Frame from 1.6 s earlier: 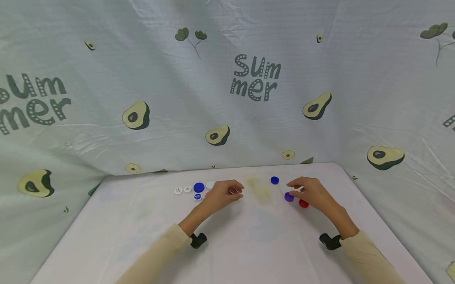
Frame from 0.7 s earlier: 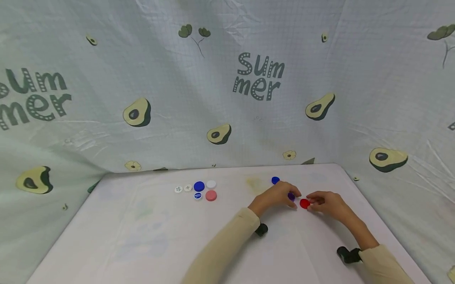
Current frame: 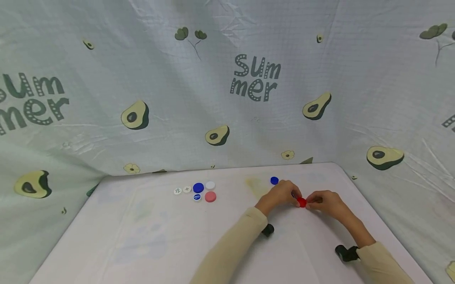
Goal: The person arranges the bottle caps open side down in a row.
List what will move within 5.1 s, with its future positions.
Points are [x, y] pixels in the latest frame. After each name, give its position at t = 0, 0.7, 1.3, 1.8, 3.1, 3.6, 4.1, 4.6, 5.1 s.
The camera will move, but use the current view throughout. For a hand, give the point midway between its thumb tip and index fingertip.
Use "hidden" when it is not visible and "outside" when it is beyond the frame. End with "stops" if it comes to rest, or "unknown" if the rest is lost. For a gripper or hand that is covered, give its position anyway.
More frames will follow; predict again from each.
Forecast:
red bottle cap: [302, 203] [303, 195] [298, 188] [287, 187] [258, 183] [252, 180] [246, 178] [237, 174] [227, 175]
left hand: [297, 202] [298, 196] [292, 187] [283, 187] [255, 183] [246, 181] [238, 176] [233, 176] [223, 178]
right hand: [304, 205] [303, 198] [298, 190] [287, 189] [260, 185] [252, 183] [244, 181] [238, 175] [227, 178]

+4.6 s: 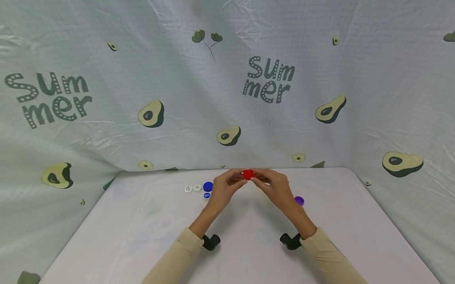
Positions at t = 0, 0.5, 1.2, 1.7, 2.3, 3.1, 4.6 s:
red bottle cap: [247, 174] [238, 175] [219, 177] [210, 180] [200, 183] [196, 187] [196, 193]
left hand: [243, 176] [233, 178] [215, 179] [206, 182] [196, 186] [191, 189] [192, 195]
right hand: [248, 176] [237, 178] [219, 179] [210, 181] [199, 184] [194, 188] [194, 193]

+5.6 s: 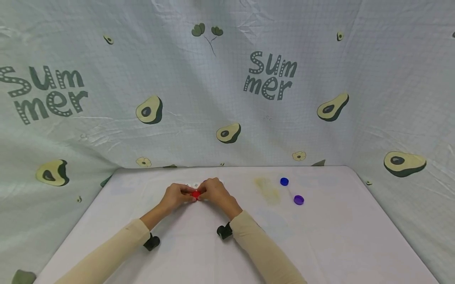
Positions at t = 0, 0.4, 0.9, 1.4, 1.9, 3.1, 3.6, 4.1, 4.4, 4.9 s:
purple bottle cap: [299, 200] [299, 200] [299, 200] [299, 200] [299, 200] [299, 200] [299, 196] [295, 190] [294, 188] [288, 187]
left hand: [192, 196] [197, 189] [242, 188] [276, 190] [289, 194] [295, 199] [294, 196] [290, 189] [289, 187] [283, 186]
right hand: [195, 195] [206, 186] [254, 181] [300, 192] [301, 198] [299, 201] [298, 197] [294, 191] [293, 189] [287, 188]

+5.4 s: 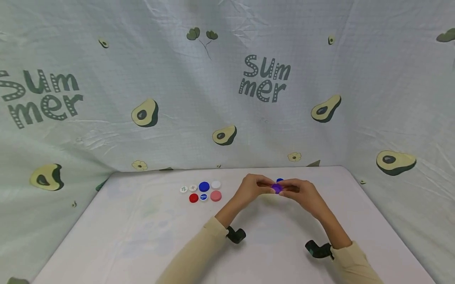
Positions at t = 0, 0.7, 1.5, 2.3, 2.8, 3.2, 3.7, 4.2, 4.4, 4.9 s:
purple bottle cap: [277, 188] [261, 181] [249, 177] [232, 179] [217, 182] [207, 186] [201, 186] [191, 186] [187, 186] [184, 187]
left hand: [273, 187] [256, 181] [246, 179] [229, 181] [214, 183] [205, 187] [198, 187] [188, 188] [184, 189] [180, 189]
right hand: [276, 189] [262, 185] [250, 180] [233, 181] [216, 183] [207, 187] [200, 188] [191, 187] [187, 188] [183, 190]

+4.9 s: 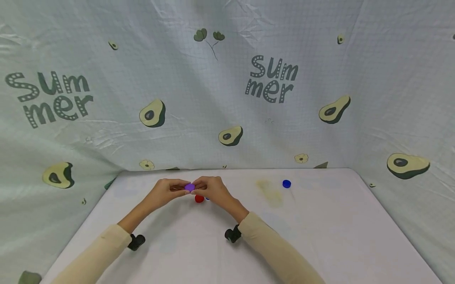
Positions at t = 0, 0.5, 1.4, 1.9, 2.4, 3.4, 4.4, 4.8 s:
purple bottle cap: [190, 187] [187, 188] [187, 193] [188, 196] stops
left hand: [186, 189] [183, 189] [184, 193] [185, 197] [183, 197] [243, 187] [281, 183] [281, 184]
right hand: [189, 190] [186, 190] [187, 194] [187, 198] [190, 193] [287, 183] stops

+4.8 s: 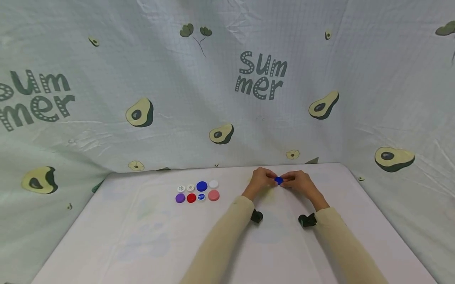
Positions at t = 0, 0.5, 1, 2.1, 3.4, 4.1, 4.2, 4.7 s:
small blue bottle cap: [278, 181] [279, 181] [278, 176] [270, 179] [256, 185] [241, 183] [238, 183] [228, 185]
left hand: [274, 180] [275, 180] [274, 176] [267, 179] [250, 183] [237, 184] [235, 184] [224, 186]
right hand: [277, 181] [278, 181] [277, 177] [270, 180] [256, 185] [241, 184] [238, 185] [228, 186]

